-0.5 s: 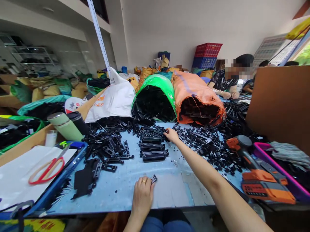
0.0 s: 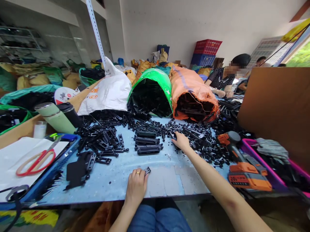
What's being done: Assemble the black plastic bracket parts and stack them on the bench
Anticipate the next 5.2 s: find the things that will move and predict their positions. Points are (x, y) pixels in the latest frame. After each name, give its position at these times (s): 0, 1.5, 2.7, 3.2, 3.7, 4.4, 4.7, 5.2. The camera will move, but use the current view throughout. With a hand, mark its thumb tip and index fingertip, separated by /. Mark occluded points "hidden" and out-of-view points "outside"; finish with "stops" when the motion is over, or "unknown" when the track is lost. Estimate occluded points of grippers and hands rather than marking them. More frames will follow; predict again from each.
glossy black bracket body: hidden (167, 176) (157, 177) (158, 179) (159, 181) (172, 177) stops
black forked bracket arm: hidden hidden (183, 179) (175, 188) (173, 185) (175, 182) (183, 180) (181, 181)
small black bracket link: (147, 171) hidden hidden hidden hidden (159, 190) stops
left hand: (146, 174)/(146, 175) (155, 170)/(155, 160) (161, 179)/(164, 171) (164, 179)/(165, 173) (170, 189)/(165, 175) (180, 169)/(176, 158) (180, 138)/(180, 137) (169, 143)/(172, 141)
right hand: (173, 138)/(175, 133) (164, 173)/(160, 159) (183, 172)/(180, 171) (180, 191)/(178, 185) (177, 189)/(177, 183) (181, 183)/(182, 178) (187, 181)/(184, 175) (184, 142)/(183, 140)

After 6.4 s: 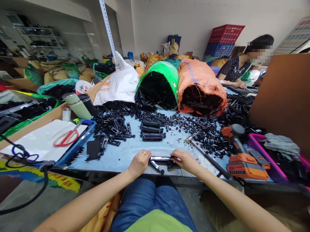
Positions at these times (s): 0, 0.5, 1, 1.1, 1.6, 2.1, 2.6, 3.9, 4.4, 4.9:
glossy black bracket body: (161, 159) (167, 161) (164, 159) (164, 166) (158, 151) (149, 141) stops
black forked bracket arm: (174, 164) (176, 165) (175, 163) (173, 171) hidden hidden hidden hidden hidden hidden
glossy black bracket body: hidden hidden hidden hidden hidden hidden (164, 127) (163, 151) (159, 156) (158, 155)
left hand: (149, 158)/(154, 156) (171, 170)/(169, 156) (167, 162)/(163, 159) (166, 161)/(161, 165) (163, 161)/(162, 147) (141, 125)/(136, 121) (132, 122)/(130, 121) (159, 151)/(161, 143) (152, 154)/(152, 151) (154, 155)/(152, 154)
right hand: (173, 159)/(171, 158) (175, 168)/(172, 156) (177, 167)/(181, 161) (181, 170)/(184, 169) (160, 134)/(158, 131) (149, 104)/(152, 105) (161, 129)/(161, 125) (163, 154)/(161, 143) (158, 161)/(156, 151) (160, 159)/(157, 153)

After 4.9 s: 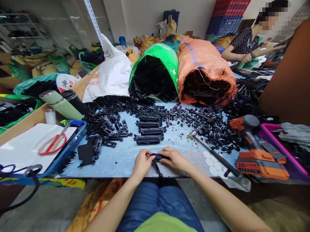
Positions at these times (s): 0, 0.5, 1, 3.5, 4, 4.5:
black forked bracket arm: hidden hidden hidden hidden (198, 124) (190, 154)
right hand: (160, 161)/(157, 154) (160, 160)/(157, 153) (161, 160)/(158, 154) (199, 112)/(198, 112) (194, 126)/(196, 123) (189, 151)/(183, 153)

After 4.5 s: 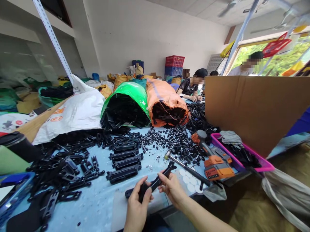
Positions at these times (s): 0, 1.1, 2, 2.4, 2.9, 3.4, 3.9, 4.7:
glossy black bracket body: (141, 189) (139, 192) (150, 188) (149, 187) (152, 186) (153, 187) (153, 192) (129, 189)
black forked bracket arm: (163, 176) (160, 192) (172, 188) (172, 188) (172, 188) (166, 189) (166, 190) hidden
small black bracket link: hidden hidden (143, 204) (143, 203) (145, 206) (148, 212) hidden hidden
left hand: (147, 187)/(144, 177) (160, 200)/(153, 184) (153, 153)/(154, 153) (132, 185)/(134, 190) (136, 187)/(140, 188) (151, 200)/(150, 184) (162, 200)/(158, 182) (139, 202)/(133, 180)
right hand: (161, 173)/(158, 177) (161, 194)/(163, 190) (161, 156)/(161, 153) (161, 156)/(158, 155) (163, 182)/(162, 183) (167, 191)/(161, 182) (169, 194)/(162, 182) (165, 162)/(168, 153)

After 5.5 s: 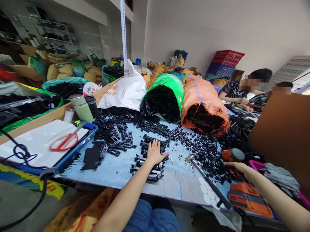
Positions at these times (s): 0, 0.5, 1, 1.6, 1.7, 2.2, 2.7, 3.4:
orange and grey cordless drill: (196, 146) (172, 130) (160, 130) (161, 141) (162, 141) (154, 148) (152, 149) (151, 150)
left hand: (168, 153)/(160, 142) (169, 156)/(161, 143) (169, 156)/(160, 143) (168, 169)/(160, 153) (167, 170)/(160, 154) stops

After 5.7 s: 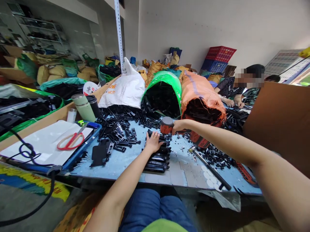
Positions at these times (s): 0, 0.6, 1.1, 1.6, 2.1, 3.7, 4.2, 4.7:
orange and grey cordless drill: hidden (184, 132) (186, 138) (188, 147) (188, 157) (246, 163) stops
left hand: (164, 143)/(160, 135) (162, 142)/(160, 135) (169, 158)/(164, 147) (168, 174)/(163, 154) (167, 173)/(164, 156) unknown

